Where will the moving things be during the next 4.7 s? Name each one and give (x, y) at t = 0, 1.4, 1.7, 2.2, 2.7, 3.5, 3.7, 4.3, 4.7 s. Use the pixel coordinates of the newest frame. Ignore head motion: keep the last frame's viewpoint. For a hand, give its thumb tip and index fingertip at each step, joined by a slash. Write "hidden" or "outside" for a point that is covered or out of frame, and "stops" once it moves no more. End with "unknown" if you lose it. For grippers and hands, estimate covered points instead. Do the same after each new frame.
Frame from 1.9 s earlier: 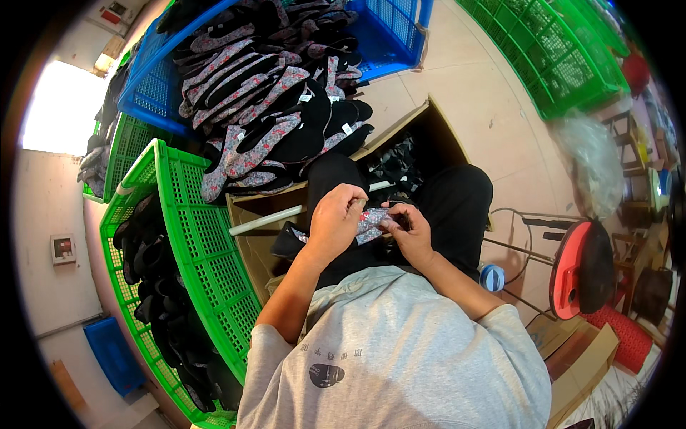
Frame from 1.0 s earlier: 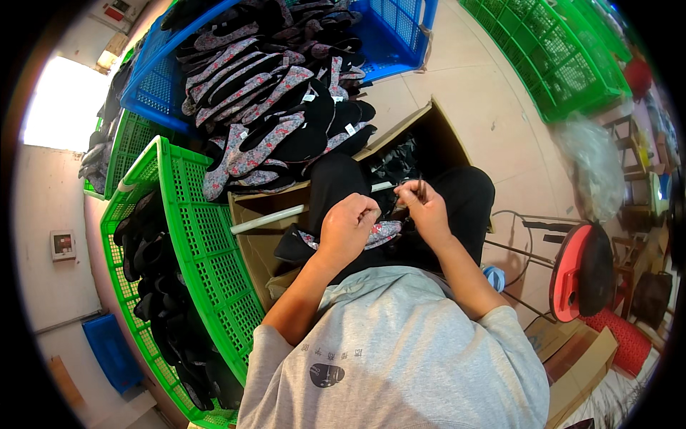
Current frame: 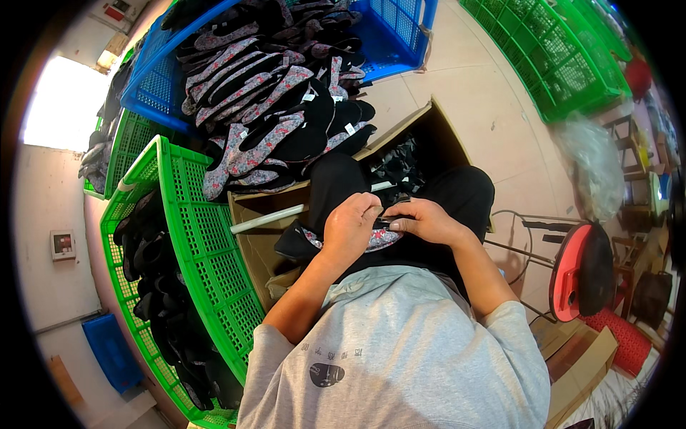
floral and black fabric shoe: (364, 239) (367, 243) (366, 242) (364, 241) (357, 229) (363, 220) (358, 240) stops
small thread snips: (388, 222) (386, 222) (391, 220) (412, 230) (411, 218) (409, 202) (408, 220) (407, 226) (408, 218)
left hand: (377, 209)/(378, 208) (372, 206)/(374, 205) (372, 206)/(373, 204) (369, 200)/(373, 184) (353, 196)/(356, 186) (357, 225)/(361, 208) (351, 237)/(344, 226) (366, 216)/(365, 211) (358, 213)/(356, 211)
right hand: (392, 227)/(387, 217) (393, 229)/(388, 220) (398, 222)/(393, 216) (393, 250)/(391, 229) (395, 224)/(391, 216) (406, 202)/(398, 218) (398, 221)/(397, 233) (394, 231)/(397, 241) (400, 220)/(401, 217)

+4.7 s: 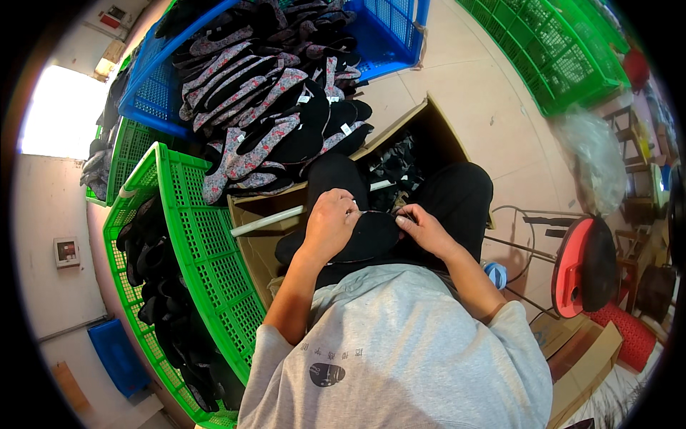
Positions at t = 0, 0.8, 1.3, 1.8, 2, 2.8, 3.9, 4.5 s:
floral and black fabric shoe: (357, 238) (357, 239) (359, 241) (359, 241) (359, 241) (353, 238) (401, 178) (407, 224)
small thread snips: (405, 217) (370, 214) (370, 216) (371, 216) (371, 216) (401, 217) (471, 176) hidden
left hand: (354, 213)/(353, 211) (355, 213)/(354, 210) (357, 214)/(358, 210) (357, 214)/(358, 211) (357, 213)/(358, 209) (356, 186)/(363, 178) (411, 219)/(419, 186) (394, 213)/(396, 216)
right hand: (397, 218)/(399, 216) (378, 222)/(381, 212) (375, 221)/(379, 215) (376, 221)/(379, 215) (376, 221)/(379, 215) (390, 226)/(389, 222) (451, 190)/(449, 167) (414, 238)/(416, 213)

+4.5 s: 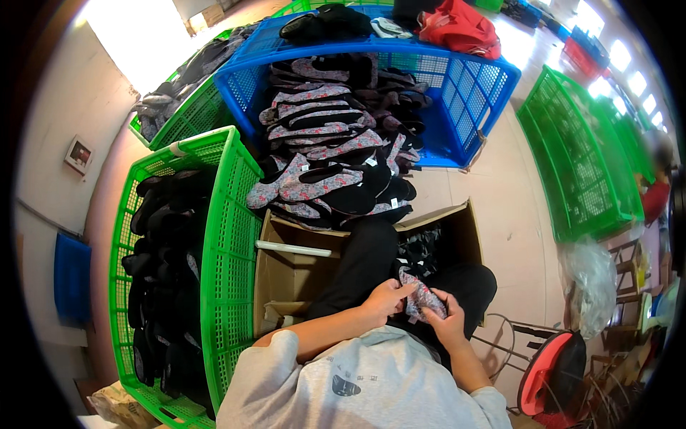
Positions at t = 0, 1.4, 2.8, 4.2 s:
floral and black fabric shoe: (420, 298) (378, 281) (368, 271) (370, 260)
small thread snips: hidden (400, 261) (392, 274) (388, 272)
left hand: (413, 285)/(412, 289) (375, 295)/(358, 290) (365, 292)/(365, 275) (353, 240)/(349, 237)
right hand: (423, 310)/(431, 292) (382, 268)/(382, 267) (380, 281)/(378, 276) (387, 282)/(383, 265)

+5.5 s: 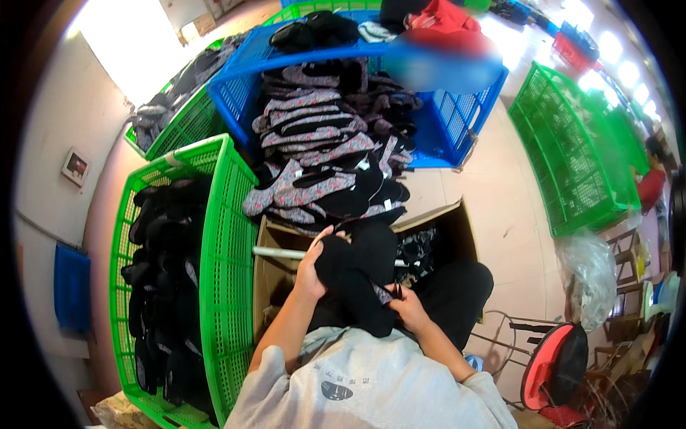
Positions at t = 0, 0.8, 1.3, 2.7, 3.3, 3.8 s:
floral and black fabric shoe: (357, 284) (358, 290) (380, 290) (383, 293) (393, 276) (419, 285)
small thread snips: (398, 292) (394, 294) (400, 270) (402, 272) (415, 287) hidden
left hand: (320, 243)/(332, 228) (344, 254)/(342, 236) (382, 249)/(380, 234) (390, 255)/(386, 242) (383, 273)/(390, 253) (421, 316)/(427, 311)
right hand: (385, 301)/(380, 294) (384, 306)/(377, 293) (388, 277)/(391, 262) (389, 278)/(389, 268) (399, 298)/(400, 286) (421, 277)/(414, 277)

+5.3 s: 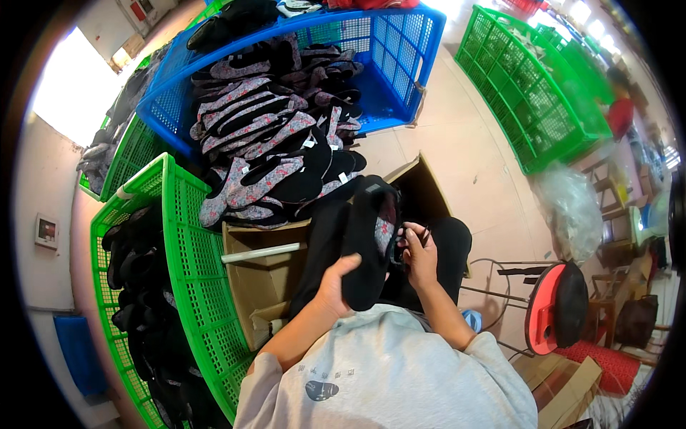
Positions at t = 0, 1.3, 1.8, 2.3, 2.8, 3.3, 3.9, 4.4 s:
floral and black fabric shoe: (371, 241) (375, 252) (141, 261) (134, 265) hidden hidden hidden hidden
small thread snips: (423, 237) hidden (444, 246) (436, 250) (424, 257) (423, 257) (409, 255) (400, 264)
floral and black fabric shoe: (249, 186) (249, 186) (249, 186) (249, 186) (253, 188) (248, 189) (281, 232) (329, 284)
left hand: (359, 259)/(373, 248) (370, 264)/(373, 245) (146, 284)/(145, 259) (184, 251)/(171, 256) (215, 214)/(208, 215) (212, 216)/(201, 217) (247, 272)/(232, 249) (283, 294)/(279, 279)
right hand: (409, 232)/(406, 227) (387, 266)/(387, 266) (431, 242)/(428, 237) (424, 247)/(420, 243) (413, 254)/(410, 249) (410, 256)/(408, 251) (401, 256)/(390, 251) (384, 274)/(380, 261)

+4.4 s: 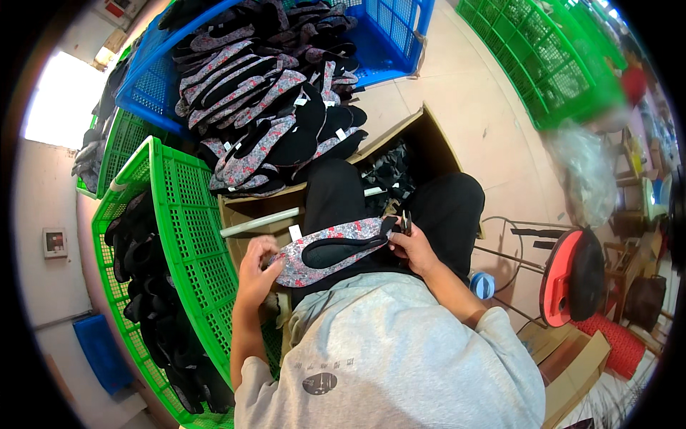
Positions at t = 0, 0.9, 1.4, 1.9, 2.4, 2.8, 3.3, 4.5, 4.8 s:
small thread snips: (406, 224) (402, 224) (405, 215) (410, 207) (409, 201) (418, 201) (393, 233) (390, 227) (390, 227)
left hand: (282, 266)/(276, 250) (377, 231)/(375, 230) (380, 228)/(379, 224) (382, 231)/(379, 228) (383, 229)/(382, 228) (384, 219)/(377, 227) (385, 214)/(379, 224) (386, 213)/(383, 220) (387, 212)/(383, 220)
right hand: (389, 236)/(385, 221) (386, 235)/(384, 220) (388, 222)/(386, 218) (396, 216)/(392, 215) (396, 213)/(393, 207) (419, 207)/(408, 209) (397, 232)/(398, 239) (391, 225)/(392, 234) (391, 225)/(392, 234)

